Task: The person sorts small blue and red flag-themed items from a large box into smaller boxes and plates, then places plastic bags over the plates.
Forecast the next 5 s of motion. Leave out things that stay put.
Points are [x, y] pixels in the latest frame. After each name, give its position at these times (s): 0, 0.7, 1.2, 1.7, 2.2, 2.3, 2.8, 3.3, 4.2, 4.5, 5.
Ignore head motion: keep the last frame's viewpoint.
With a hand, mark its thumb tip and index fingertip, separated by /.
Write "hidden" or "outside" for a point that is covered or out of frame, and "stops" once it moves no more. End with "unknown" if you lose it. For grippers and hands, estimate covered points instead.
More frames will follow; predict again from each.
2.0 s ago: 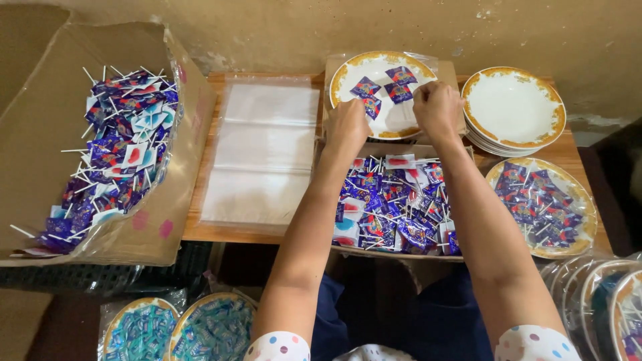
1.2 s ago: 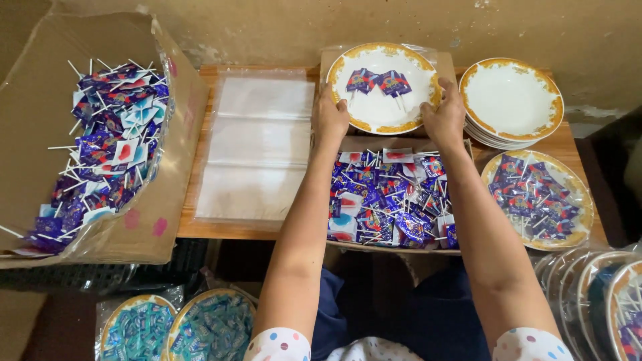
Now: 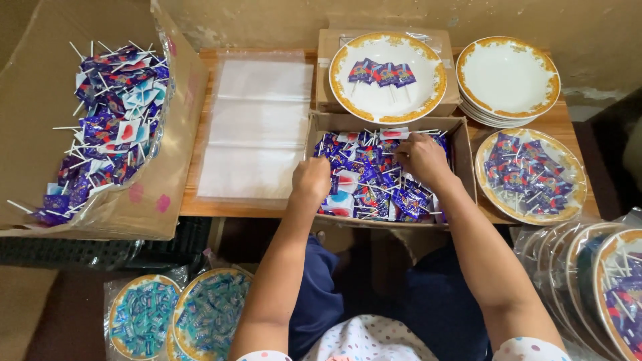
purple wrapped lollipop: hidden [331, 148] [353, 106] [382, 88] [375, 74] [375, 74] [375, 74] [375, 74] hidden hidden hidden
purple wrapped lollipop: hidden [389, 150] [391, 97] [403, 79] [399, 80] [399, 80] [399, 80] [399, 80] hidden hidden hidden
purple wrapped lollipop: hidden hidden hidden hidden hidden hidden hidden hidden [349, 100] [363, 92] [366, 73]
left hand: [321, 177]/[322, 173] [328, 178]/[331, 169] [338, 126]/[344, 120] [364, 105]/[370, 102] [343, 93]/[345, 86] [324, 112]/[326, 104] [332, 183]/[332, 185] [325, 184]/[325, 182] [338, 126]/[338, 127] [347, 119]/[348, 116] [363, 91]/[366, 90]
right hand: [395, 159]/[397, 156] [419, 168]/[414, 159] [417, 112]/[417, 109] [423, 86]/[423, 84] [420, 98]/[426, 102] [430, 120]/[435, 125] [402, 157]/[406, 153] [416, 158]/[417, 156] [408, 106]/[409, 107] [420, 83]/[420, 87] [407, 95]/[410, 95]

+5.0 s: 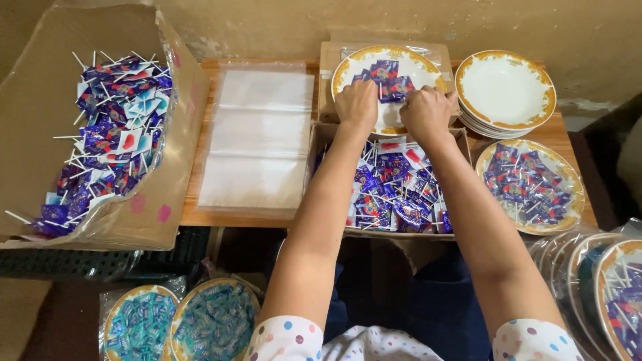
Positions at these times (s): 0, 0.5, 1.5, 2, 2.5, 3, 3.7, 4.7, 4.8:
purple wrapped lollipop: hidden hidden hidden hidden hidden hidden [397, 185] [424, 90] [428, 78]
left hand: [366, 103]/[369, 102] [346, 190]/[347, 161] [337, 165]/[338, 140] [344, 186]/[359, 185] [338, 197]/[342, 200] [336, 195]/[339, 197] [344, 182]/[340, 182] [358, 133]/[355, 132] [362, 133]/[360, 133]
right hand: [409, 107]/[412, 107] [411, 191]/[412, 171] [415, 170]/[417, 143] [393, 195]/[392, 190] [388, 223]/[387, 217] [395, 196]/[395, 190] [420, 189]/[424, 184] [438, 100]/[441, 102] [439, 93]/[442, 95]

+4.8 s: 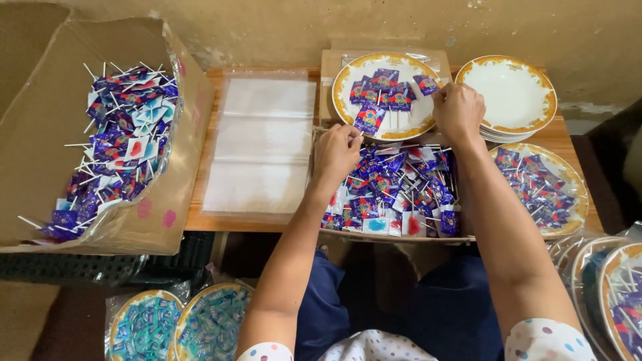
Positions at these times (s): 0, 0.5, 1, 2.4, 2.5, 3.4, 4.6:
purple wrapped lollipop: [369, 119] [379, 102] [372, 91] [373, 92] [373, 92] [373, 92] hidden
purple wrapped lollipop: [426, 84] [426, 81] [403, 100] stops
purple wrapped lollipop: hidden hidden hidden hidden hidden [334, 152] [358, 133]
purple wrapped lollipop: hidden hidden hidden hidden hidden [400, 180] [392, 121]
left hand: [362, 138]/[360, 139] [375, 118]/[376, 117] [359, 97]/[358, 87] [347, 180]/[353, 168] [345, 172]/[346, 167] [338, 174]/[334, 168] [346, 153]/[343, 155]
right hand: [438, 99]/[441, 101] [438, 90]/[443, 96] [428, 92]/[431, 94] [420, 175]/[427, 175] [426, 172]/[429, 172] [421, 186]/[422, 179] [409, 139]/[410, 135]

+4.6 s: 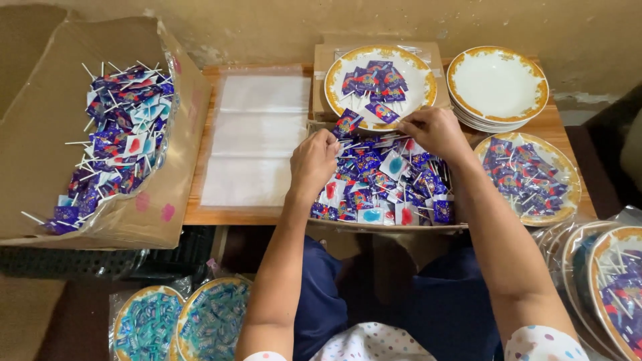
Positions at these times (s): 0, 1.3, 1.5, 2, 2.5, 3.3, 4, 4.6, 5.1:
purple wrapped lollipop: [347, 123] [361, 86] [363, 82] [362, 81] [362, 81] [362, 81] hidden hidden hidden
purple wrapped lollipop: [381, 112] [394, 77] [392, 81] [390, 82] [390, 82] [390, 82] hidden hidden hidden
purple wrapped lollipop: hidden hidden hidden hidden hidden [359, 129] [358, 113] [358, 80] [353, 79]
purple wrapped lollipop: hidden hidden hidden hidden hidden [409, 107] [421, 77] [405, 77] [401, 77]
left hand: [336, 144]/[334, 146] [365, 114]/[363, 111] [358, 98]/[357, 97] [335, 136]/[331, 137] [359, 195]/[360, 190] [344, 158]/[345, 154] [347, 144]/[348, 140] [375, 99]/[372, 99] [345, 148]/[346, 148]
right hand: [399, 129]/[400, 125] [410, 89]/[410, 92] [402, 94]/[403, 98] [414, 152]/[412, 147] [412, 162]/[409, 159] [421, 132]/[420, 130] [437, 94]/[435, 93] [417, 90]/[416, 89] [426, 131]/[422, 132]

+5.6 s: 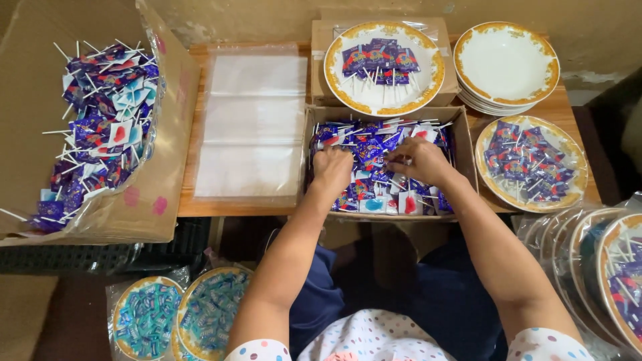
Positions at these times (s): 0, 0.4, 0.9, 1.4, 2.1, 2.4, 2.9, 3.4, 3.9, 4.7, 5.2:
purple wrapped lollipop: hidden hidden hidden hidden [361, 131] [351, 95] [364, 68] [363, 61] stops
purple wrapped lollipop: hidden hidden hidden hidden [405, 86] [396, 74] [404, 61] [399, 64] stops
left hand: [345, 171]/[342, 164] [349, 156]/[353, 147] [351, 152]/[361, 156] [360, 169]/[351, 168] [353, 153]/[351, 150] [343, 119]/[339, 123] [365, 93]/[365, 93] [340, 119]/[334, 116] [336, 168]/[343, 169] [344, 154]/[349, 148] [328, 141]/[329, 137]
right hand: [385, 168]/[387, 159] [375, 168]/[379, 154] [408, 148]/[403, 140] [409, 184]/[415, 176] [415, 106]/[420, 106] [407, 88]/[414, 90] [414, 72]/[427, 77] [420, 104]/[422, 105] [381, 210]/[381, 192] [401, 175]/[405, 158] [386, 175]/[372, 169]

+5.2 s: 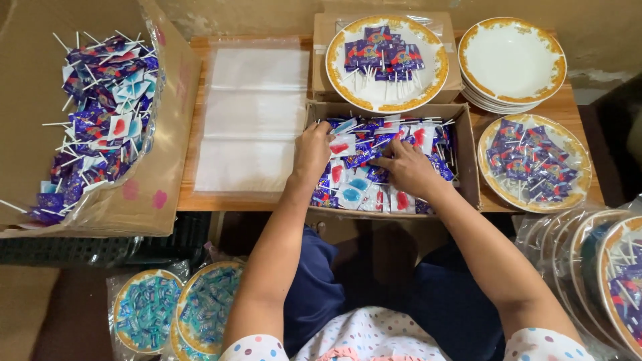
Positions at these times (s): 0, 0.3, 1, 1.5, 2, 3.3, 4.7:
purple wrapped lollipop: hidden hidden hidden hidden hidden [342, 124] [363, 50]
purple wrapped lollipop: hidden hidden hidden hidden hidden [398, 74] [393, 54]
left hand: [330, 136]/[331, 132] [318, 143]/[323, 136] [328, 136]/[320, 136] [329, 137]/[322, 139] [334, 144]/[329, 144] [333, 146]/[328, 143] [331, 98]/[327, 96]
right hand: [389, 171]/[374, 165] [391, 168]/[381, 154] [394, 160]/[391, 157] [414, 148]/[410, 149] [378, 163]/[381, 159] [414, 87]/[415, 87] [431, 77]/[432, 77]

